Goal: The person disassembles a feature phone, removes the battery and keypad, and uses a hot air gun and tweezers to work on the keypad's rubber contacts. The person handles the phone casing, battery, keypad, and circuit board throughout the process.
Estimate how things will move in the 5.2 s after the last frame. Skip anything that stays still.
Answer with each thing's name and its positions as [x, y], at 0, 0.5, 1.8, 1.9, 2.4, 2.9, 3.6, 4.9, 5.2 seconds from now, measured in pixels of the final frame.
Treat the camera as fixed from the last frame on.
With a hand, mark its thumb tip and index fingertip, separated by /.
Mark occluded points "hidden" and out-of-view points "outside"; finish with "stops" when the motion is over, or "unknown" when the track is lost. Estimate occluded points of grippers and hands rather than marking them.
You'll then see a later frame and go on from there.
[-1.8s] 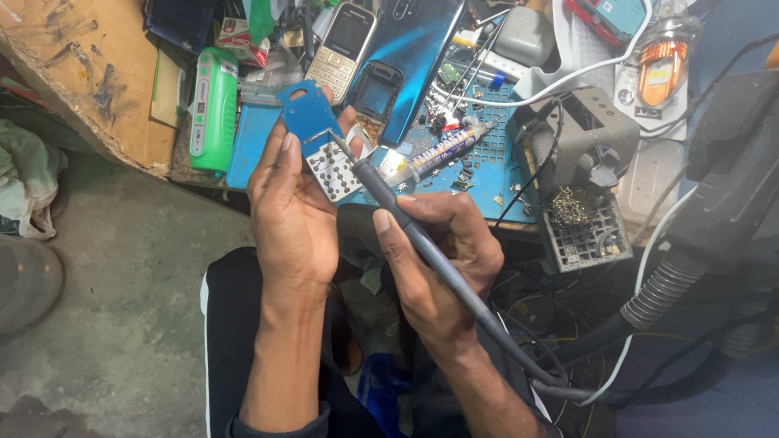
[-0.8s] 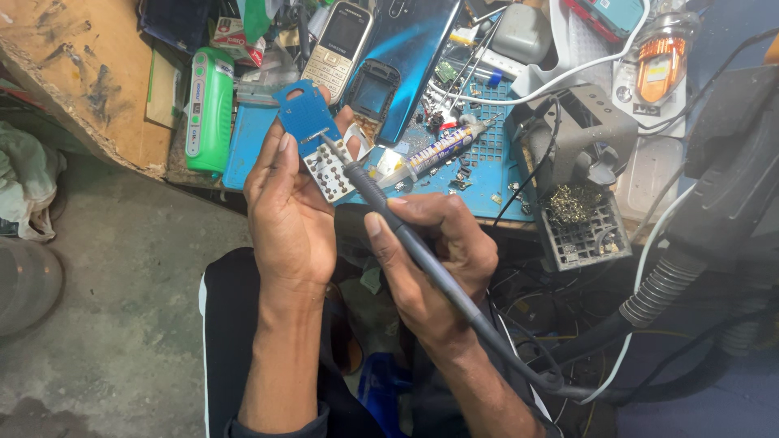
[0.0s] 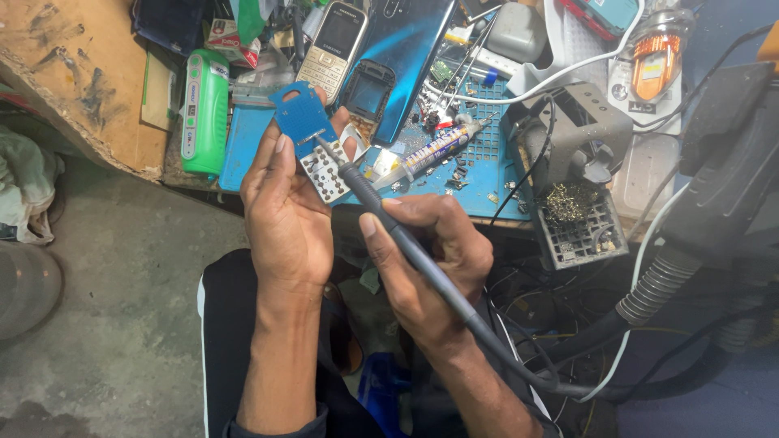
grey soldering iron: [400, 237] [396, 239] [400, 237] [402, 237] [416, 231] [456, 240] [502, 254] [624, 261] [598, 263]
blue phone circuit board: [312, 140] [311, 139] [311, 139] [312, 140] [313, 142] [318, 142] [323, 135] [354, 134] [359, 137]
white keypad dome sheet: [327, 170] [327, 171] [327, 171] [328, 172] [329, 173] [333, 172] [338, 167] [366, 168] [370, 170]
left hand: [282, 138]/[298, 96] [281, 137]/[297, 96] [283, 137]/[299, 95] [282, 137]/[298, 95] [280, 138]/[300, 98] [284, 137]/[300, 93] [350, 157]/[311, 88] [367, 157]/[341, 82] [368, 160]/[347, 82]
right hand: [373, 219]/[393, 210] [365, 222]/[388, 213] [373, 219]/[393, 213] [374, 219]/[395, 212] [385, 214]/[406, 208] [429, 236]/[463, 219] [468, 241]/[505, 222] [587, 232]/[607, 219] [567, 235]/[588, 206]

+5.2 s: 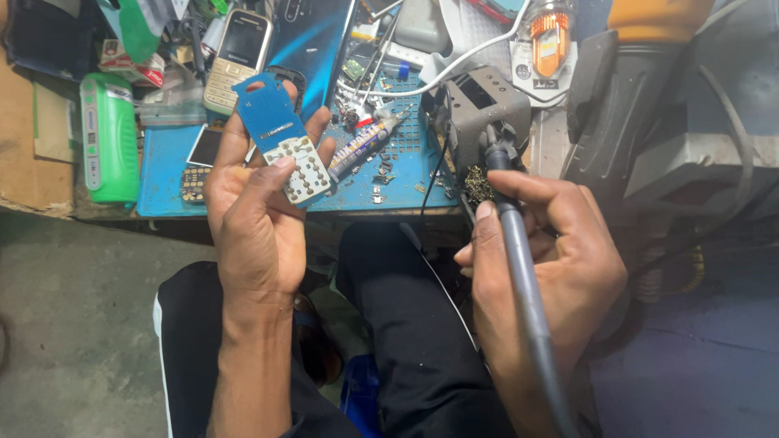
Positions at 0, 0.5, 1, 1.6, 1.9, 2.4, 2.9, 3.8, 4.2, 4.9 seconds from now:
grey soldering iron: [512, 227] [524, 212] [516, 209] [507, 200] stops
blue phone circuit board: [281, 137] [288, 139] [293, 136] [299, 134] [299, 135] [286, 138] [250, 139] [249, 140] [239, 139] [236, 141]
white keypad dome sheet: [298, 169] [304, 172] [308, 171] [313, 169] [315, 170] [303, 171] [269, 171] [270, 172] [266, 169] [262, 172]
left hand: [291, 159]/[262, 85] [294, 163]/[269, 85] [297, 161]/[274, 81] [303, 158]/[278, 80] [303, 157]/[281, 83] [254, 137]/[266, 90] [217, 140]/[220, 94] [205, 140]/[217, 89] [199, 152]/[194, 90] [209, 162]/[196, 90]
right hand: [486, 206]/[500, 175] [489, 180]/[511, 154] [483, 186]/[519, 163] [444, 253]/[531, 195] [448, 267]/[482, 219] [358, 278]/[346, 278] [314, 161]/[294, 153] [312, 174]/[293, 166] [289, 185]/[292, 150] [256, 212]/[263, 143]

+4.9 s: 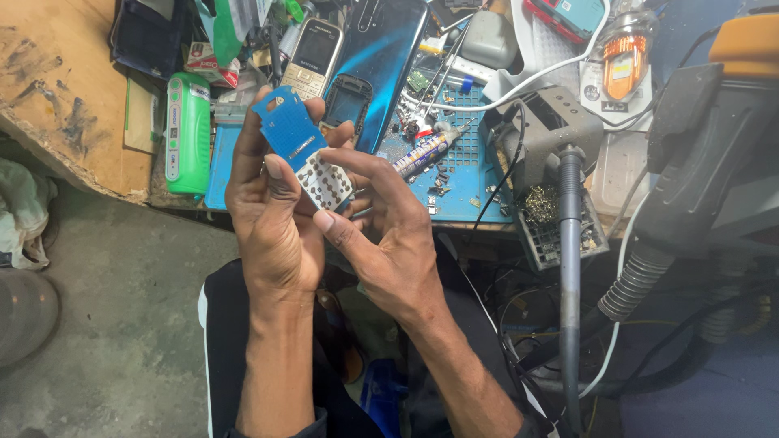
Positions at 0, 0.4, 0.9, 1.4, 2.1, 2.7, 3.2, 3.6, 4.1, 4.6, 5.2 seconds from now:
blue phone circuit board: [304, 150] [305, 151] [322, 138] [319, 141] [325, 134] [338, 140] [339, 138] [339, 138] [322, 140] [324, 145] [338, 139]
white keypad dome sheet: [325, 181] [327, 183] [345, 167] [344, 171] [346, 162] [356, 159] [355, 157] [360, 159] [349, 162] [348, 167] [361, 171]
left hand: [281, 170]/[270, 98] [271, 153]/[274, 94] [344, 158]/[275, 87] [363, 193]/[268, 78] [363, 192]/[263, 97] [366, 180]/[353, 152] [367, 177]/[354, 152] [363, 168]/[314, 125] [358, 167]/[275, 95] [357, 168]/[268, 93] [354, 163]/[355, 149]
right hand: [315, 220]/[327, 152] [330, 209]/[345, 152] [352, 196]/[351, 169] [354, 199]/[349, 166] [366, 193]/[360, 163] [371, 187]/[371, 165] [373, 185]/[371, 163] [378, 184]/[376, 162] [371, 190]/[365, 174] [362, 195]/[362, 170] [382, 182]/[369, 166]

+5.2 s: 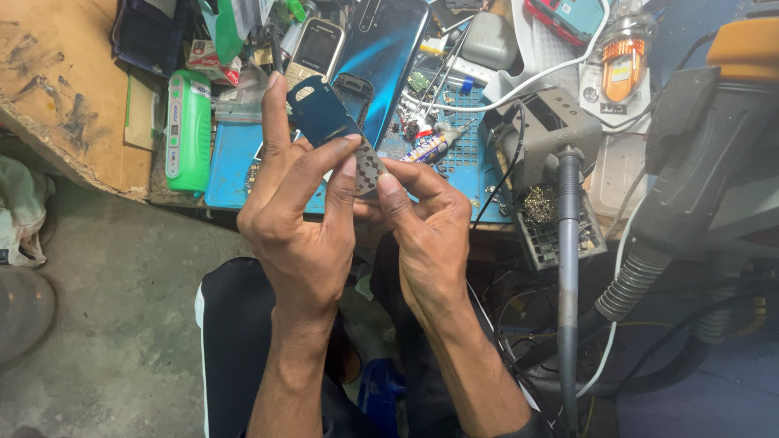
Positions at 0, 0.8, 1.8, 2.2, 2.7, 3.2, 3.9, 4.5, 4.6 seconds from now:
blue phone circuit board: [338, 136] [337, 139] [324, 150] [326, 151] [332, 146] [308, 162] [324, 179] [344, 187] [343, 187]
white keypad dome sheet: [362, 168] [360, 173] [347, 185] [349, 185] [354, 177] [330, 189] [334, 211] [350, 217] [349, 218]
left hand: [355, 160]/[355, 146] [353, 157]/[355, 150] [338, 151]/[333, 155] [324, 157]/[334, 148] [339, 148]/[321, 136] [240, 134]/[311, 103] [281, 136]/[344, 120] [319, 144]/[372, 137] [315, 146]/[371, 139]
right hand: [383, 180]/[369, 163] [377, 183]/[367, 169] [360, 197]/[354, 181] [364, 197]/[356, 181] [374, 187]/[369, 175] [361, 186]/[362, 162] [349, 196]/[352, 184] [367, 192]/[370, 200] [366, 191]/[370, 200]

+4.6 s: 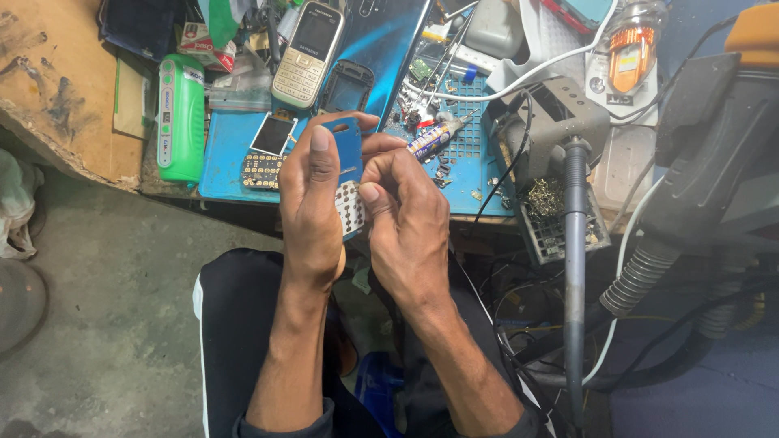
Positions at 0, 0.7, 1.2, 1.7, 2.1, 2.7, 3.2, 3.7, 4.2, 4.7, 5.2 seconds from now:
blue phone circuit board: [342, 175] [338, 174] [340, 175] [344, 174] [328, 170] [329, 171] [327, 169] [306, 165] [313, 170] [304, 170] [294, 165]
white keypad dome sheet: [348, 207] [345, 206] [347, 207] [350, 208] [335, 208] [335, 211] [334, 214] [320, 212] [331, 221] [321, 217] [324, 218]
left hand: [314, 131]/[371, 126] [305, 131]/[361, 121] [307, 136]/[366, 124] [305, 134]/[365, 131] [280, 129]/[351, 119] [284, 129]/[355, 119] [275, 129]/[351, 119] [245, 118]/[328, 106] [254, 117]/[333, 111] [247, 117]/[316, 119] [227, 123]/[304, 111]
right hand: [366, 180]/[370, 189] [345, 184]/[359, 175] [356, 185]/[362, 178] [364, 186]/[364, 186] [342, 188]/[352, 183] [343, 197]/[346, 192] [344, 203]/[348, 199] [331, 214]/[336, 190] [343, 208]/[342, 200] [340, 206]/[331, 187] [355, 221]/[343, 210]

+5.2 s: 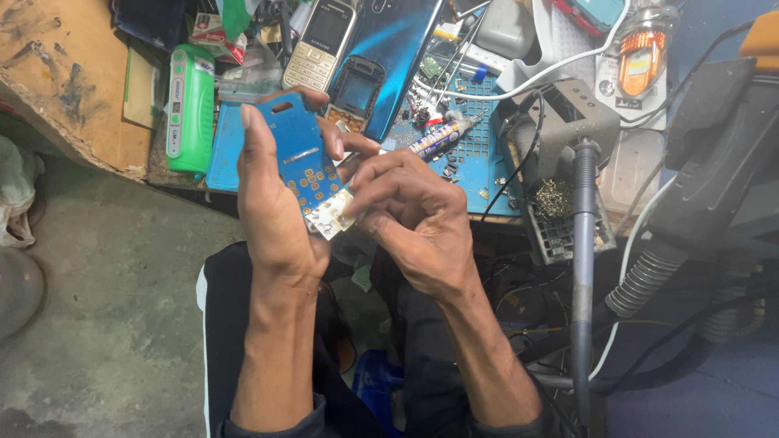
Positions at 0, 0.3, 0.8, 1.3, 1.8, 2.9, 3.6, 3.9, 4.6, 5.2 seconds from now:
blue phone circuit board: [303, 161] [298, 155] [299, 154] [296, 154] [294, 155] [311, 158] [291, 162] [279, 157] [223, 140] [233, 146]
white keypad dome sheet: [331, 214] [327, 205] [327, 198] [328, 199] [330, 200] [333, 207] [325, 221] [324, 223] [337, 204] [371, 120]
left hand: [238, 116]/[314, 106] [218, 121]/[304, 102] [226, 129]/[313, 103] [219, 130]/[306, 104] [212, 133]/[299, 104] [253, 112]/[336, 113] [218, 112]/[300, 102] [205, 110]/[287, 95] [127, 107]/[219, 79] [205, 114]/[212, 99]
right hand: [362, 218]/[351, 207] [363, 214]/[351, 205] [347, 201]/[358, 185] [349, 204]/[368, 173] [349, 202]/[376, 169] [348, 213]/[354, 205] [348, 231]/[356, 228] [351, 236]/[361, 233] [356, 221]/[365, 214] [383, 132]/[405, 105]

